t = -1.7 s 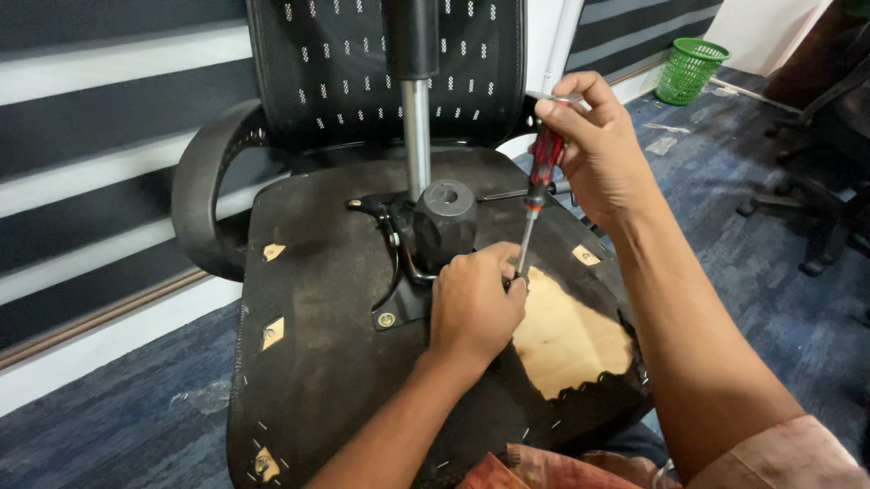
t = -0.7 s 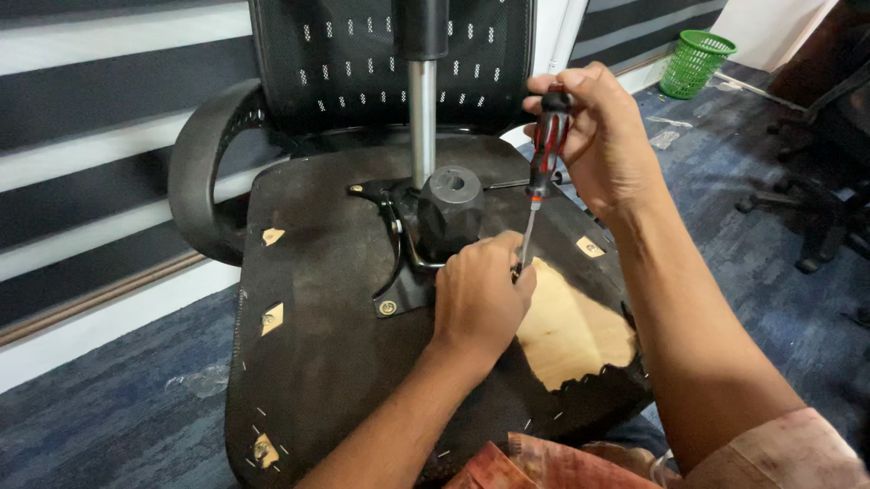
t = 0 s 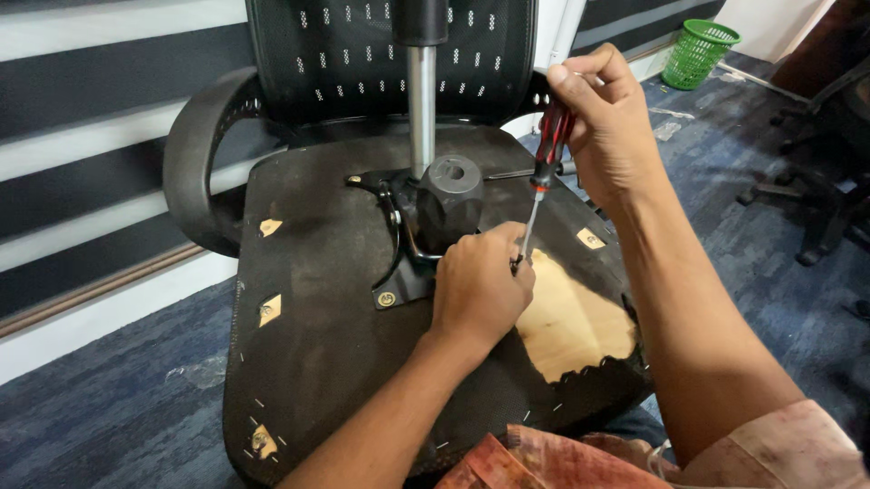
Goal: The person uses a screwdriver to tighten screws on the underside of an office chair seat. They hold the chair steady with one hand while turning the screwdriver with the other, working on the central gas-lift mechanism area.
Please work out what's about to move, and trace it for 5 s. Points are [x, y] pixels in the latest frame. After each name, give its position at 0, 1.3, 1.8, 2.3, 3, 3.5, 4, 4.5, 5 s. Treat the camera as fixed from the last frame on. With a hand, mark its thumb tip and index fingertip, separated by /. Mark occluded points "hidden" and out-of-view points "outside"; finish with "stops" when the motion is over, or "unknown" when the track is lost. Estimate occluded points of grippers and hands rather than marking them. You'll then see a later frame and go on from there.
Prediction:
left hand: [524, 260]/[526, 235] [530, 257]/[522, 244] [525, 257]/[525, 236] [529, 254]/[520, 252] [532, 255]/[523, 242] [531, 258]/[522, 252] [526, 257]/[522, 250] [529, 256]/[520, 256] [523, 256]/[516, 256]
right hand: [562, 63]/[569, 69] [579, 76]/[569, 70] [584, 73]/[573, 65] [568, 68]/[567, 71] [581, 77]/[573, 74] [578, 84]/[578, 72] [566, 89]/[577, 74] [543, 107]/[569, 68] [535, 126]/[555, 71]

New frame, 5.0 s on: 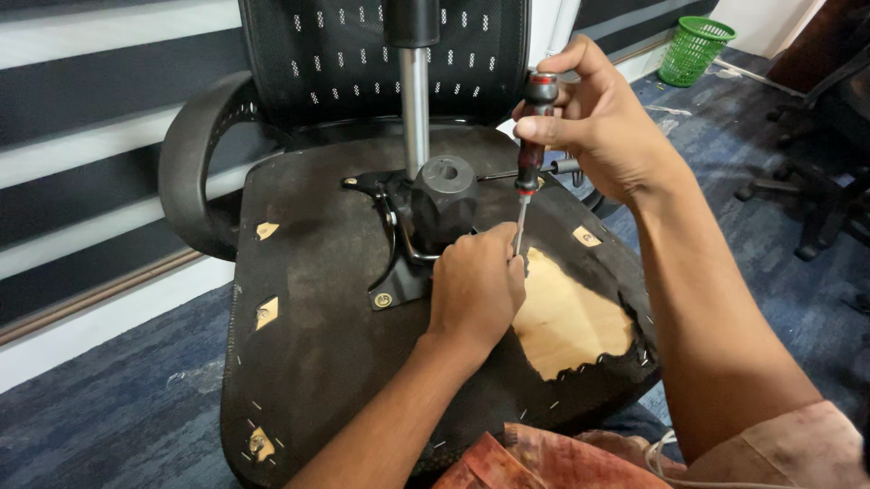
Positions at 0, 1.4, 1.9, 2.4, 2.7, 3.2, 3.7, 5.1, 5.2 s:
left hand: [517, 255]/[511, 256] [521, 257]/[517, 239] [517, 257]/[517, 241] [521, 256]/[515, 237] [526, 259]/[514, 239] [519, 258]/[514, 243] stops
right hand: [526, 126]/[545, 72] [550, 127]/[558, 73] [540, 125]/[561, 70] [558, 79]/[559, 67] [573, 75]/[557, 69] [583, 66]/[565, 72] [584, 58]/[561, 65] [595, 58]/[575, 67] [598, 60]/[577, 71]

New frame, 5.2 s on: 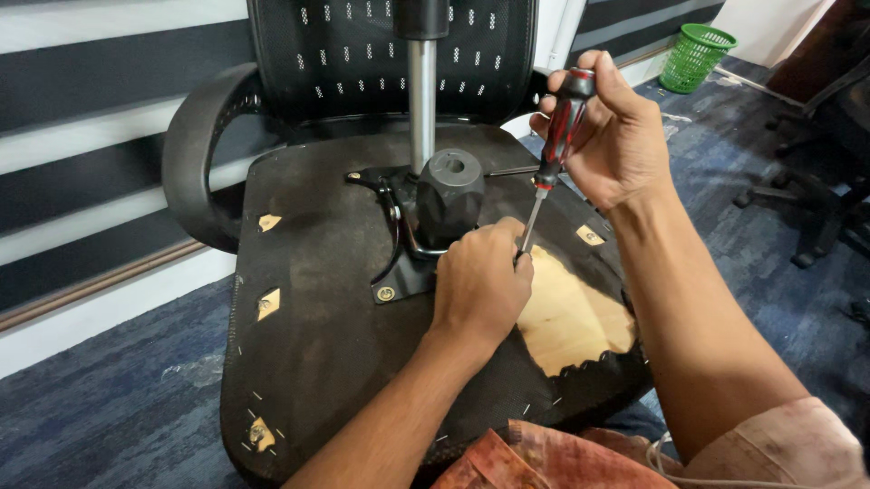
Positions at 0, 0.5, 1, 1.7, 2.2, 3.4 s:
right hand: [612, 58]/[590, 69] [605, 56]/[583, 66] [606, 54]/[583, 63] [575, 66]/[580, 63] [584, 65]/[583, 70] [590, 65]/[589, 76]

